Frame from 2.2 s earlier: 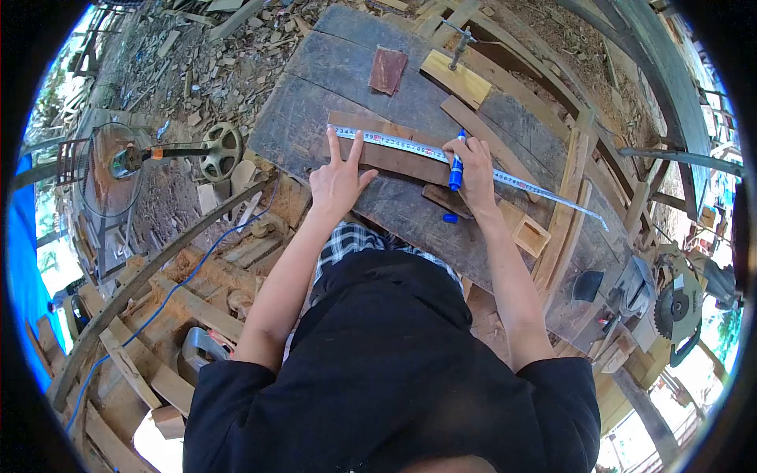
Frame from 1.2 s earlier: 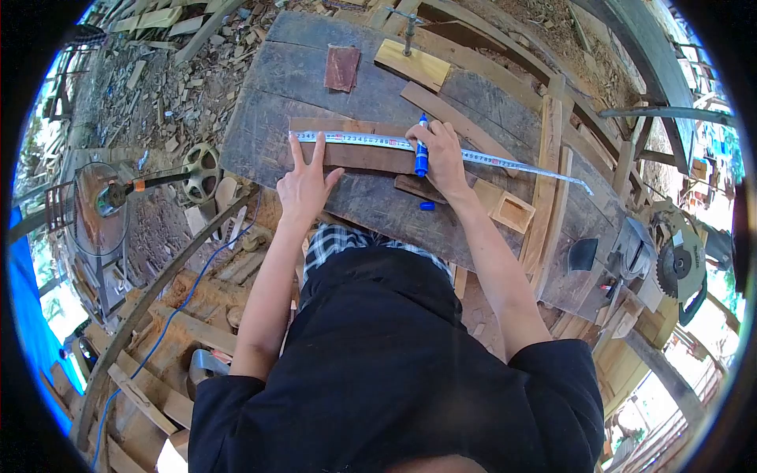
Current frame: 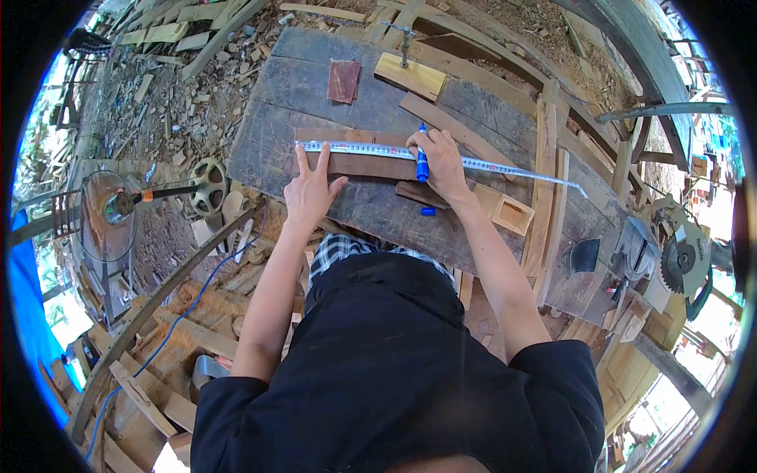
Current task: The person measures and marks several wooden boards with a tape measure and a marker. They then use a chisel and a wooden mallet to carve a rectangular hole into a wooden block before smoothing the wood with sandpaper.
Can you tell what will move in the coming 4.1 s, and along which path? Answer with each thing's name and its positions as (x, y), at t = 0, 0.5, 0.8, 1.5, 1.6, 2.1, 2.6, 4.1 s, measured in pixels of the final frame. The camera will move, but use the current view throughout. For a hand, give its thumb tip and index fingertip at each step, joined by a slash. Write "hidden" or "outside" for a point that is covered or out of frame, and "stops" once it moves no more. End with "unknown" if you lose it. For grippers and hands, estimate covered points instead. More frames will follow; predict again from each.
measuring tape strip: (461, 162) (451, 213) (426, 232) (560, 230) (565, 223) (565, 223) (565, 223) (580, 247)
blue marker: (422, 154) (463, 222) (440, 246) (542, 203) (510, 179) (510, 172) (461, 258) (568, 255)
short thin wooden slat: (460, 132) (460, 132) (460, 132) (460, 132) (460, 132) (466, 131) (445, 164) (493, 143)
left hand: (343, 179)/(323, 143) (355, 206)/(350, 184) (373, 202)/(373, 190) (358, 210)/(361, 199) (356, 214)/(358, 204) (393, 200)/(394, 191) (437, 192)/(445, 185) (482, 155)/(482, 151)
right hand: (419, 152)/(414, 146) (451, 213)/(453, 207) (429, 234)/(433, 229) (547, 191)/(553, 177) (513, 175)/(514, 158) (512, 168)/(511, 153) (458, 236)/(475, 223) (563, 257)/(572, 246)

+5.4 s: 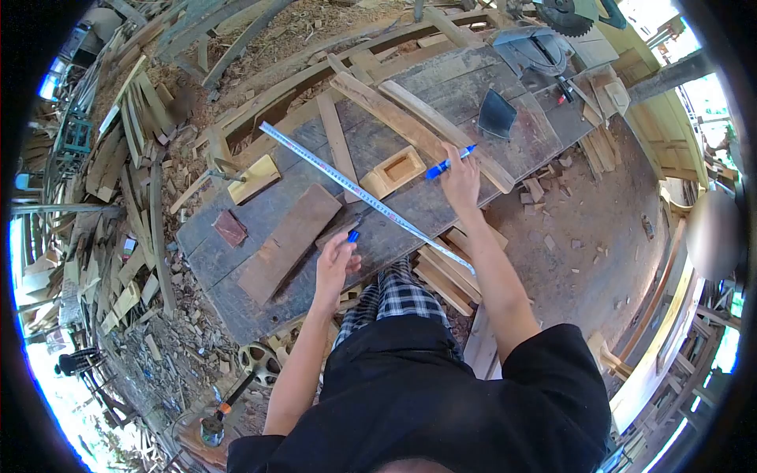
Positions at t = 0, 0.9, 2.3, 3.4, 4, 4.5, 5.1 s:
blue marker: (450, 162) (431, 250) (410, 263) (498, 191) (500, 248) (450, 261) (400, 281)
long light wooden plank: (395, 118) (337, 197) (310, 206) (419, 140) stops
long straight wooden plank: (447, 131) (447, 131) (447, 131) (450, 132) (426, 158) (331, 214) (290, 244)
left hand: (348, 246)/(347, 236) (340, 215)/(349, 200) (344, 213)/(330, 207) (382, 243)/(381, 232) (408, 205)/(411, 192) (308, 200)/(331, 193) (275, 246)/(290, 238)
right hand: (452, 171)/(448, 144) (414, 256)/(389, 245) (393, 270)/(392, 245) (495, 196)/(500, 177) (488, 242)/(469, 231) (433, 265)/(419, 254) (380, 293)/(375, 270)

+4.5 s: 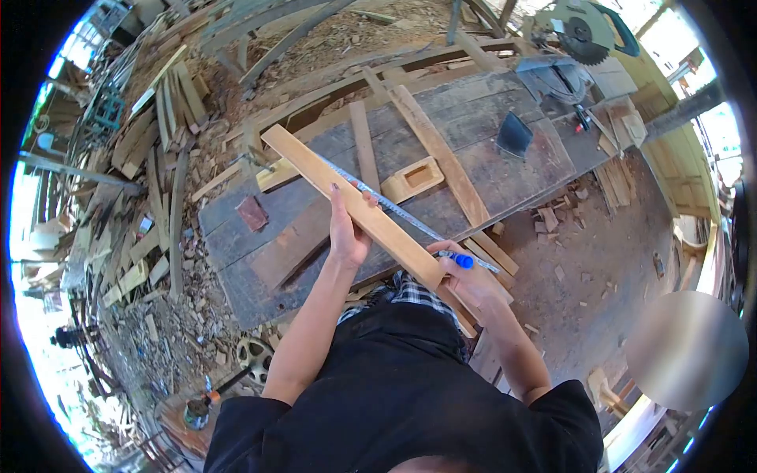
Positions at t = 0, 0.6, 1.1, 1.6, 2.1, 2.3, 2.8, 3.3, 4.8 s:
blue marker: (458, 258) (409, 275) (387, 286) (367, 299) stops
long straight wooden plank: (352, 203) (308, 229) (303, 245) (297, 258) (299, 253) stops
left hand: (333, 186)/(355, 184) (296, 228)/(311, 223) (302, 247)/(298, 238) (296, 264)/(294, 255) (299, 258)/(288, 248) (300, 258)/(292, 248) (301, 258)/(292, 248) (301, 259)/(287, 246) (313, 257)/(278, 232)
right hand: (442, 259)/(430, 250) (389, 284)/(386, 262) (373, 296)/(376, 276) (359, 310)/(361, 291) (358, 308)/(359, 290) (357, 310)/(358, 292) (356, 309)/(357, 290) stops

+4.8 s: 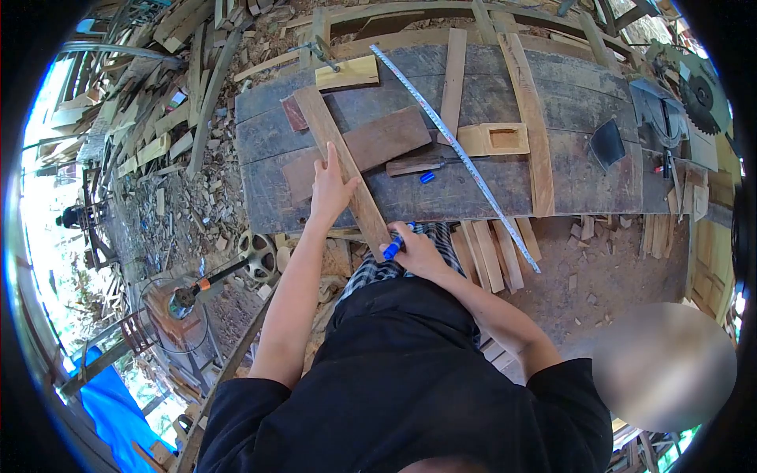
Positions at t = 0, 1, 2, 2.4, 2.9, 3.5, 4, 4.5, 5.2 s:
blue marker: (396, 244) (368, 134) (376, 149) (384, 164) (403, 202) (394, 229) (394, 232) (393, 237) (404, 237)
left hand: (356, 181)/(325, 141) (356, 182)/(326, 144) (356, 181)/(327, 142) (355, 183)/(325, 142) (353, 185)/(323, 145) (336, 181)/(319, 162) (344, 184)/(323, 154) (349, 183)/(322, 148) (353, 181)/(323, 145)
right hand: (383, 249)/(391, 229) (353, 133)/(359, 134) (359, 149)/(367, 151) (370, 164)/(375, 166) (388, 202)/(389, 202) (376, 228)/(375, 219) (377, 237)/(382, 223) (376, 239)/(382, 225) (390, 239)/(395, 225)

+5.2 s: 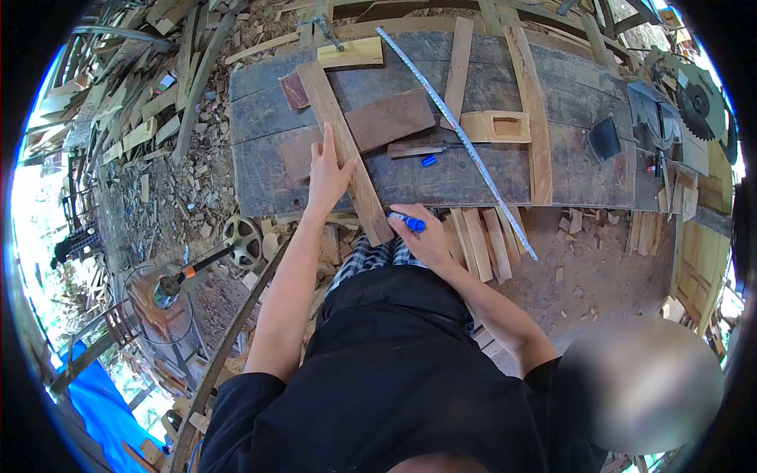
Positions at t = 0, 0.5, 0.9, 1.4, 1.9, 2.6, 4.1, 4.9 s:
blue marker: (407, 220) (412, 181) (383, 135) (366, 120) (360, 125) (355, 134) (356, 134) (373, 161)
right hand: (393, 221)/(397, 208) (402, 181)/(408, 173) (375, 136)/(378, 126) (359, 123)/(360, 110) (355, 129)/(354, 112) (353, 139)/(348, 117) (353, 140)/(350, 118) (368, 166)/(366, 144)

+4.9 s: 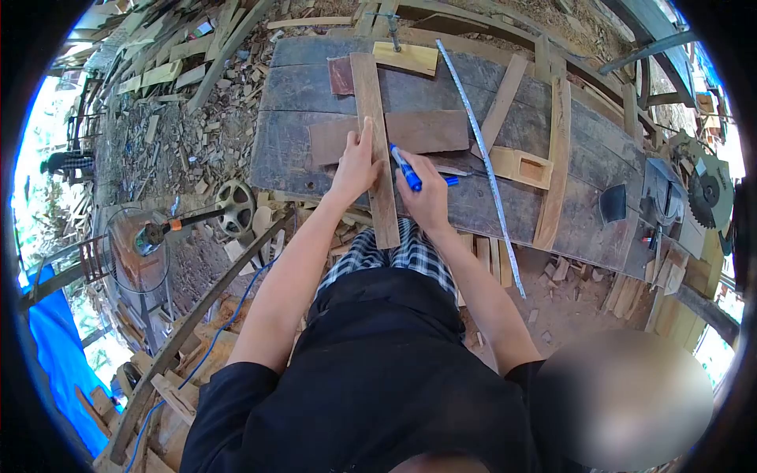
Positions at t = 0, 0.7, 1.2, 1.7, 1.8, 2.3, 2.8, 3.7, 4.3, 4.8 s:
blue marker: (406, 168) (400, 172) (394, 133) (393, 135) (395, 144) (393, 144) (398, 157) (419, 210) (533, 253) (576, 191)
long straight wooden plank: (375, 148) (376, 148) (375, 147) (375, 147) (374, 145) (373, 146) (373, 147) (375, 143) (552, 168) (563, 173)
left hand: (380, 165)/(365, 118) (380, 164)/(364, 116) (379, 164)/(364, 118) (378, 163)/(364, 119) (379, 164)/(362, 119) (382, 163)/(364, 119) (383, 165)/(364, 119) (401, 173)/(352, 137) (389, 207)/(389, 189) (372, 212)/(372, 194)
right hand: (399, 171)/(403, 150) (396, 177)/(398, 155) (391, 139)/(392, 116) (390, 142)/(391, 119) (390, 152)/(392, 128) (390, 149)/(391, 125) (395, 162)/(395, 139) (400, 219)/(420, 195) (517, 245)/(543, 236) (569, 189)/(581, 177)

